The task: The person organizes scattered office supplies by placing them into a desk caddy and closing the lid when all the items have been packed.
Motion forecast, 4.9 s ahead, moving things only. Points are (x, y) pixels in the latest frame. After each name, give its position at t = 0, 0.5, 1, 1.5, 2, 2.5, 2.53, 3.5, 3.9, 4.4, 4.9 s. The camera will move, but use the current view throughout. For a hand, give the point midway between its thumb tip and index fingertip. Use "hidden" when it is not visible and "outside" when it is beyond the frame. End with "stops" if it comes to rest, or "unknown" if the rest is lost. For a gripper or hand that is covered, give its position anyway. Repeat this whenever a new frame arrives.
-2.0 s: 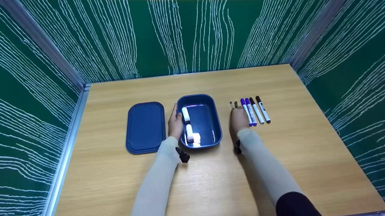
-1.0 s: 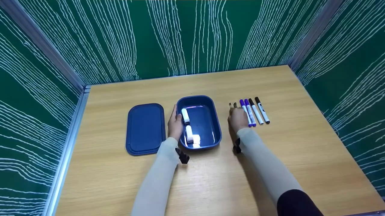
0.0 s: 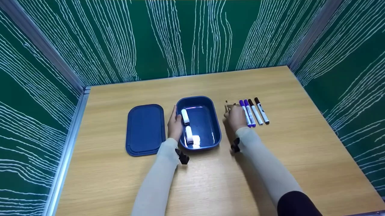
thin dark pencil: (229, 113) (228, 112) (227, 110) (223, 111) (218, 112) (212, 115) (212, 115) (202, 117) (201, 118) (200, 119) (199, 122)
right hand: (234, 110) (233, 106) (233, 104) (228, 104) (224, 107) (218, 108) (217, 108) (209, 112) (207, 113) stops

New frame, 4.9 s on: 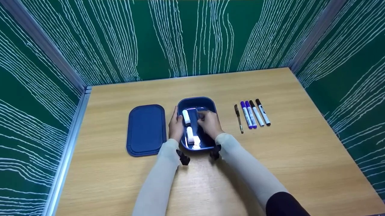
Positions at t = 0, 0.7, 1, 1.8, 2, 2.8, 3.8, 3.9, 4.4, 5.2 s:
right hand: (206, 115) (205, 119) (205, 120) (204, 121) (204, 121) (215, 105) (243, 111) stops

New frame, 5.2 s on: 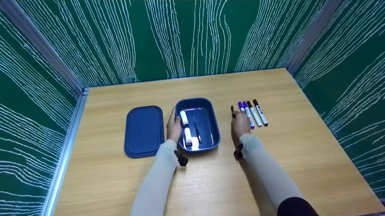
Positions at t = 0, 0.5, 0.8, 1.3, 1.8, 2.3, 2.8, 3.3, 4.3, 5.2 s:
black capped pen: (235, 118) (234, 118) (234, 118) (234, 118) (235, 118) (234, 119) (232, 118) (231, 116) (226, 116) (216, 116)
right hand: (241, 114) (241, 114) (241, 114) (242, 114) (241, 114) (240, 114) (238, 113) (237, 111) (231, 110) (221, 111)

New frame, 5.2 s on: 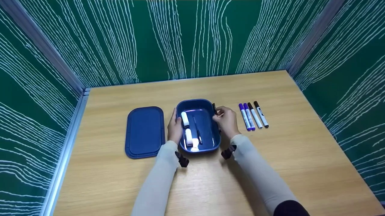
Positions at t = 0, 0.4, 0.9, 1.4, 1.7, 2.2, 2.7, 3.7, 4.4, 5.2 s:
black capped pen: (217, 117) (214, 118) (208, 119) (200, 122) (198, 124) (197, 127) (196, 128) stops
right hand: (222, 112) (219, 112) (214, 113) (207, 117) (205, 118) (205, 120) (205, 122) (203, 120) (235, 103) (249, 113)

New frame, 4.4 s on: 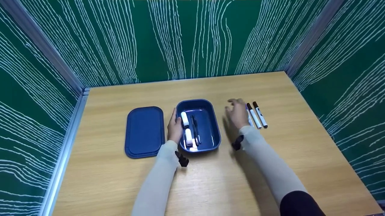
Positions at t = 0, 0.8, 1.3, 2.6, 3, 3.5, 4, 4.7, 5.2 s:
white marker with purple cap: (244, 117) (244, 117) (244, 116) (242, 117) (241, 116) (237, 113) (232, 111) (222, 112) (213, 114)
right hand: (234, 103) (248, 113) (248, 113) (248, 116) (246, 113) (241, 110) (236, 108) (227, 110) (219, 112)

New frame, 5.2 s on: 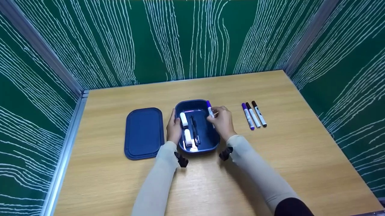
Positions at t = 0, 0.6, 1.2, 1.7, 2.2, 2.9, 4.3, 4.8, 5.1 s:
white marker with purple cap: (212, 114) (204, 118) (201, 123) (199, 125) (199, 127) stops
right hand: (218, 112) (210, 116) (207, 121) (207, 124) (207, 125) (205, 126) (216, 108) (240, 101) (252, 100)

